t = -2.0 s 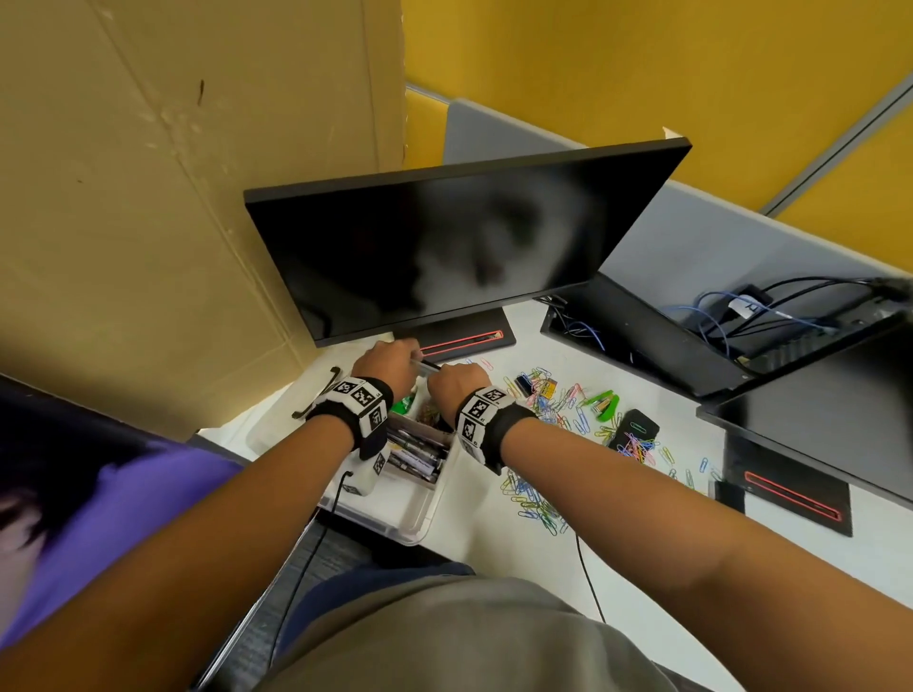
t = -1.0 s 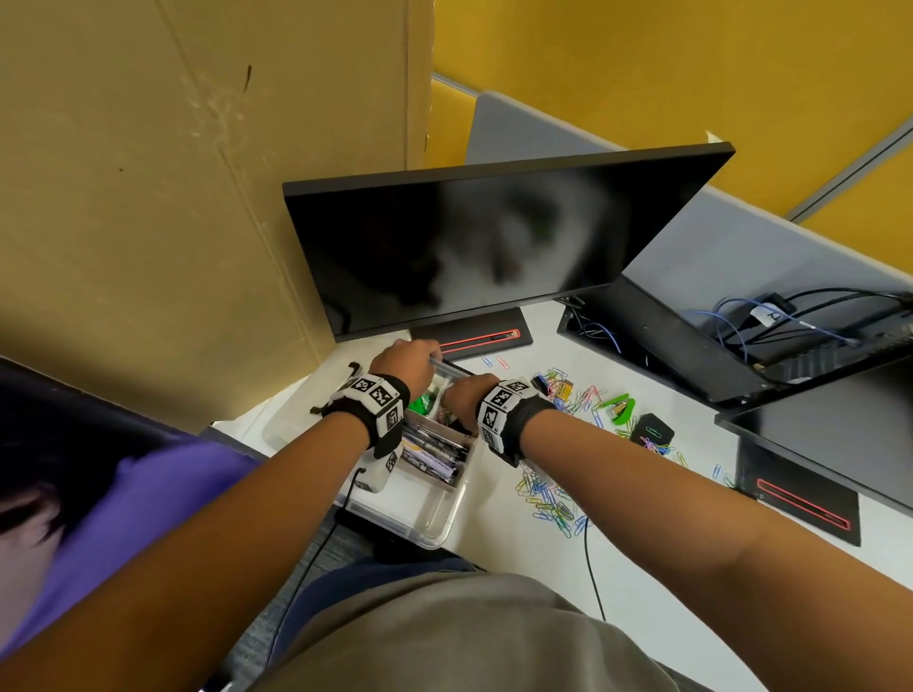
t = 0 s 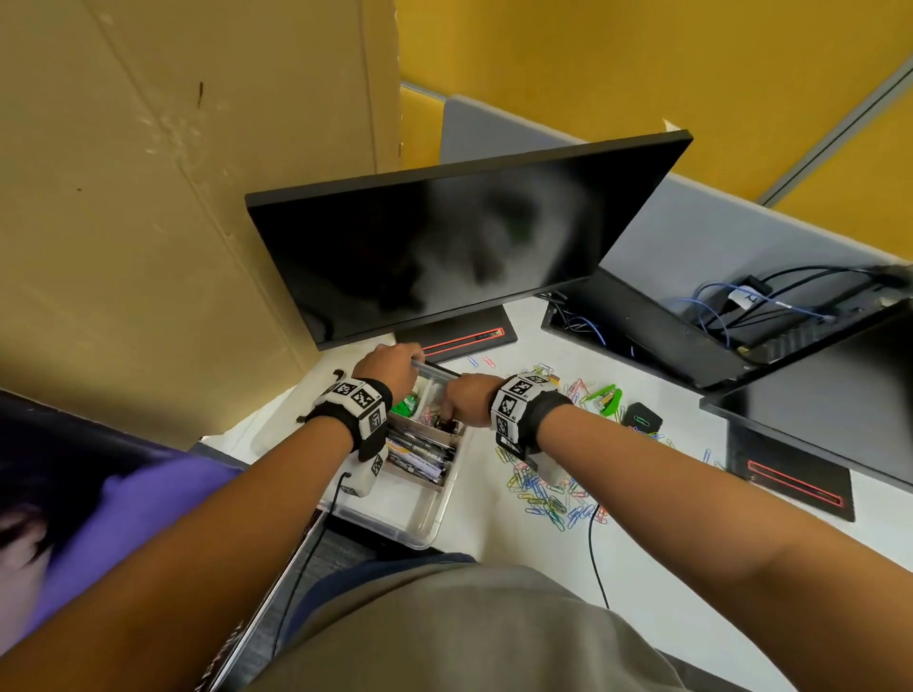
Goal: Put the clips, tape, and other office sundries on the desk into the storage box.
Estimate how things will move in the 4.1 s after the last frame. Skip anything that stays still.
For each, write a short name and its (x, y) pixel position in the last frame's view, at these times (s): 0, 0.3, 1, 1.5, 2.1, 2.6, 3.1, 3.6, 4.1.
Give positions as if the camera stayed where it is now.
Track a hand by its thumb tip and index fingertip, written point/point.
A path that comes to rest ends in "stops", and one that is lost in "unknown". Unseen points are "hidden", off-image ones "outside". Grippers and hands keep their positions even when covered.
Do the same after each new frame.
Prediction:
black binder clip: (526, 381) (526, 381) (526, 381) (522, 384) (514, 358) (497, 363) (486, 371) (449, 394) (432, 419)
left hand: (405, 364)/(419, 363) (414, 367)/(427, 361) (466, 364)/(456, 370) (460, 359)/(454, 368) (446, 377)/(441, 393) (426, 414)/(422, 411) (439, 418)/(426, 411) (433, 426)/(418, 439) (406, 383)/(408, 392)
right hand: (457, 411)/(447, 415) (469, 389)/(455, 395) (548, 389)/(543, 383) (531, 394)/(524, 371) (514, 366)/(518, 355) (508, 356)/(496, 367) (506, 371)/(489, 363) (458, 383)/(450, 383) (446, 390)/(446, 387)

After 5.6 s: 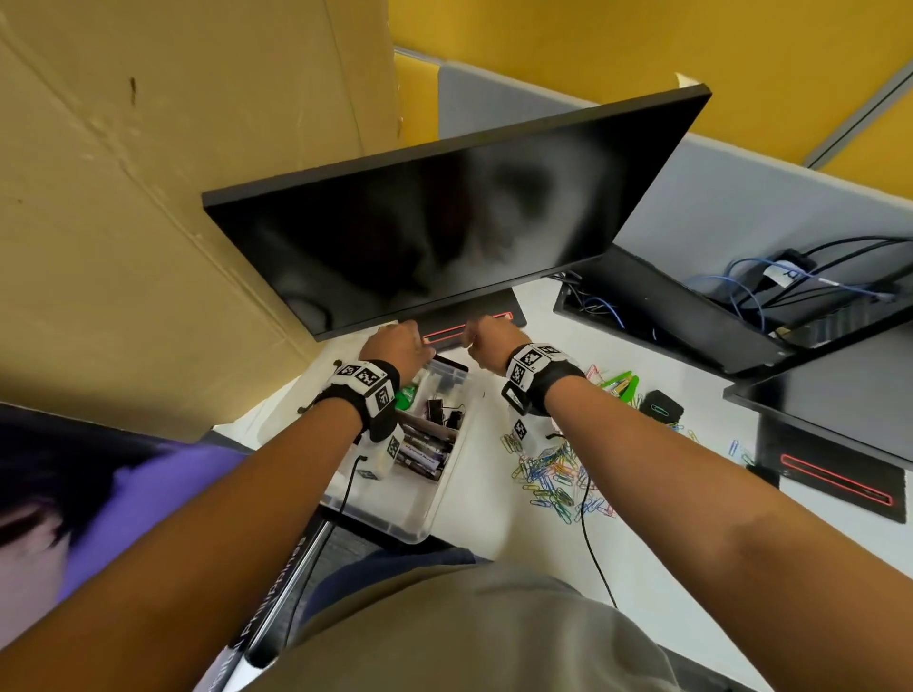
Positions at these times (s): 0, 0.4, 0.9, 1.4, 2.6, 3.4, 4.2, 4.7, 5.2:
black binder clip: hidden hidden hidden (460, 319) (435, 398) (434, 408) hidden hidden hidden
blue whiteboard eraser with black felt: (660, 408) (660, 408) (660, 408) (660, 408) (660, 408) (660, 408) (660, 408) (660, 408) (649, 428)
left hand: (429, 345)/(415, 346) (431, 342)/(414, 344) (431, 340)/(417, 347) (426, 337)/(416, 342) (423, 337)/(416, 339) (425, 339)/(417, 341) (528, 359)/(526, 365) (573, 404)/(572, 409) (631, 444)/(631, 425)
right hand: (477, 343)/(468, 348) (485, 382)/(476, 369) (480, 380)/(477, 377) (480, 318)/(485, 323) (446, 385)/(453, 374) (455, 380)/(454, 380) (563, 398)/(555, 397) (653, 442)/(648, 429) (656, 445)/(658, 426)

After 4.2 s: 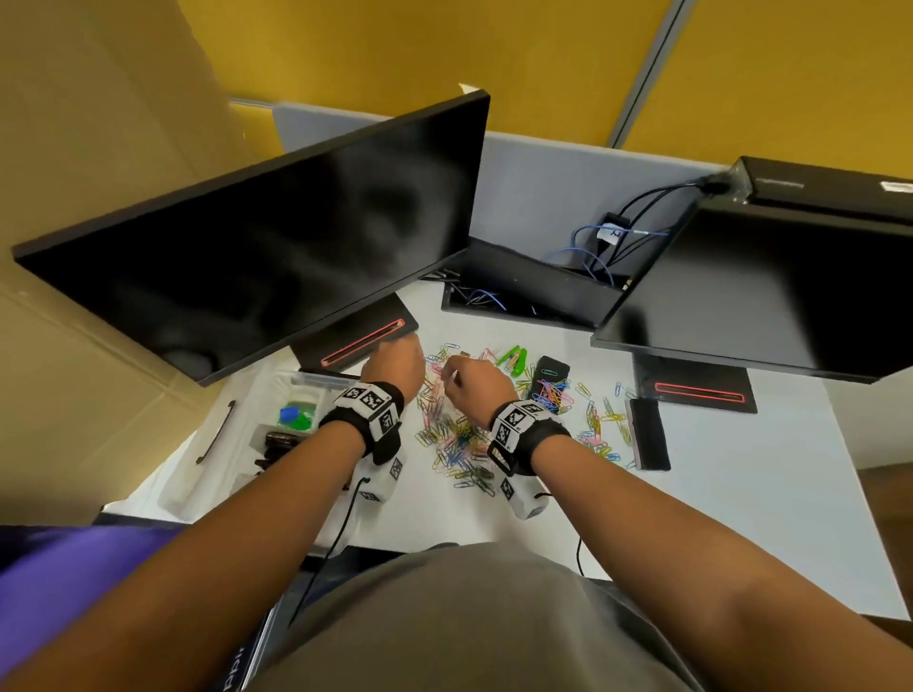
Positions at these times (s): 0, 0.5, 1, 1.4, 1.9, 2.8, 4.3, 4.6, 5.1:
blue whiteboard eraser with black felt: (546, 385) (546, 385) (544, 390) (549, 396) (549, 388) (534, 390) (533, 396) (525, 399) (495, 390)
left hand: (411, 352)/(413, 358) (468, 385)/(470, 390) (530, 408)/(526, 392) (548, 416)/(532, 390) (558, 421)/(527, 386) (534, 404)/(523, 371) (543, 400)/(534, 371) (523, 355)/(492, 371) (481, 352)/(459, 384)
right hand: (450, 378)/(444, 380) (543, 399)/(538, 389) (551, 403)/(549, 386) (560, 391)/(560, 390) (566, 388)/(566, 389) (571, 413)/(569, 414) (555, 393)/(555, 393) (545, 383)/(547, 397) (509, 413)/(509, 369)

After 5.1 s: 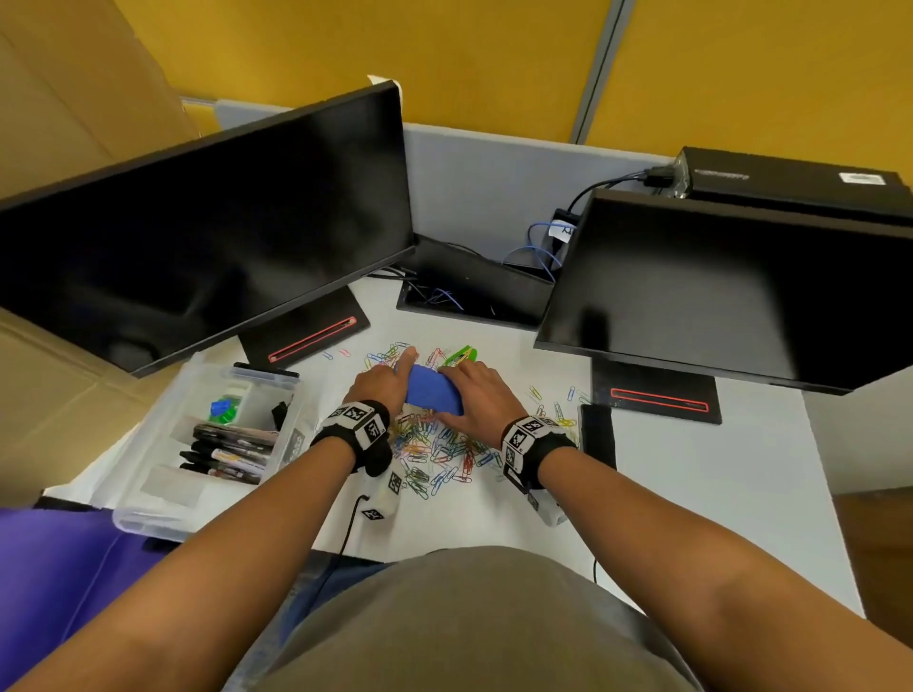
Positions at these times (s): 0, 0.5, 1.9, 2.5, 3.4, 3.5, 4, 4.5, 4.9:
blue whiteboard eraser with black felt: (432, 390) (315, 381) (224, 505) (230, 512) (236, 511) (234, 511) (225, 510) stops
left hand: (411, 350)/(396, 382) (299, 352)/(284, 364) (184, 501)/(182, 500) (189, 504)/(188, 499) (210, 508)/(200, 512) (210, 503)/(199, 506) (262, 434)/(255, 442) (441, 425)/(441, 421) (518, 437)/(515, 433)
right hand: (437, 413)/(443, 368) (318, 413)/(331, 367) (250, 442)/(240, 415) (247, 440)/(242, 414) (249, 441)/(241, 415) (248, 441)/(240, 415) (298, 415)/(285, 399) (494, 405)/(495, 394) (576, 437)/(603, 418)

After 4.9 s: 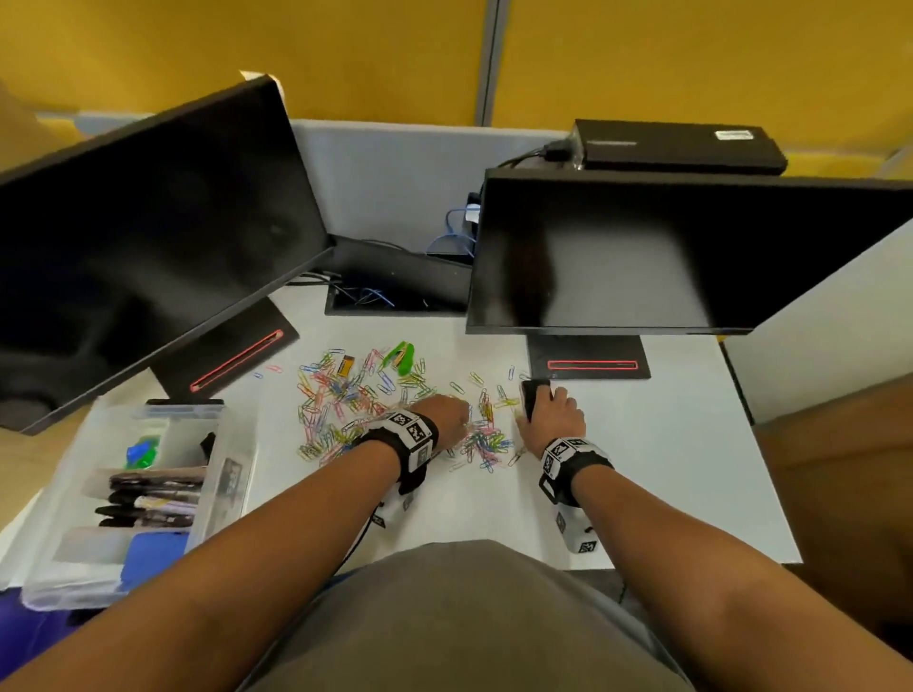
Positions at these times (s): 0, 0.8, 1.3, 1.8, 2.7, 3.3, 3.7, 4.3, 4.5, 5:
pink-orange whiteboard eraser with black felt: (536, 399) (498, 395) (414, 409) (286, 415) (116, 548) (103, 569) (112, 569) (136, 563) (134, 564) (143, 552)
left hand: (462, 424)/(460, 421) (480, 400)/(493, 376) (407, 392)/(399, 384) (257, 393)/(250, 406) (62, 480)/(57, 460) (62, 485)/(57, 459) (73, 473)/(76, 422) (98, 462)/(89, 421) stops
right hand: (519, 414)/(542, 391) (499, 401)/(499, 394) (415, 429)/(425, 396) (290, 432)/(299, 401) (129, 549)/(144, 523) (95, 587)/(98, 546) (111, 585)/(113, 551) (148, 566)/(164, 548) (162, 553)/(168, 545) (148, 575)/(159, 559)

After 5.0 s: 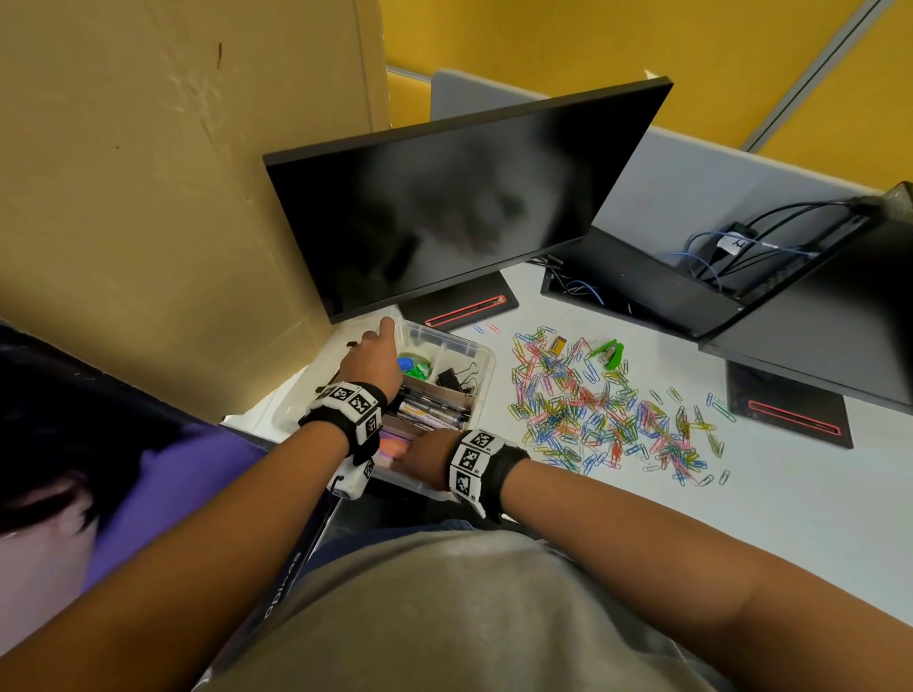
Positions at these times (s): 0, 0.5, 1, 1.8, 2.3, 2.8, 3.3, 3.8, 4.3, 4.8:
pink-orange whiteboard eraser with black felt: (397, 449) (421, 464) hidden hidden hidden hidden hidden (416, 456) stops
small green stapler: (608, 354) (608, 354) (608, 354) (608, 354) (603, 353) (610, 352) (558, 344) (500, 353) (471, 366) (403, 437)
small yellow staple box: (556, 347) (556, 347) (556, 347) (556, 347) (561, 342) (566, 337) (517, 320) (419, 344) (414, 364) (414, 364)
left hand: (389, 366)/(388, 329) (403, 357)/(398, 319) (488, 342)/(490, 322) (564, 357)/(563, 337) (563, 356)/(561, 338) (561, 344)/(567, 328) (519, 324)/(519, 305) (420, 350)/(413, 338) (385, 352)/(389, 332) (372, 361)/(371, 335)
right hand: (412, 469)/(409, 459) (417, 454)/(423, 461) (521, 391)/(509, 392) (627, 388)/(616, 356) (630, 367)/(605, 341) (611, 354)/(617, 334) (563, 331)/(557, 342) (505, 342)/(497, 346) (466, 352)/(456, 355) (414, 446)/(404, 423)

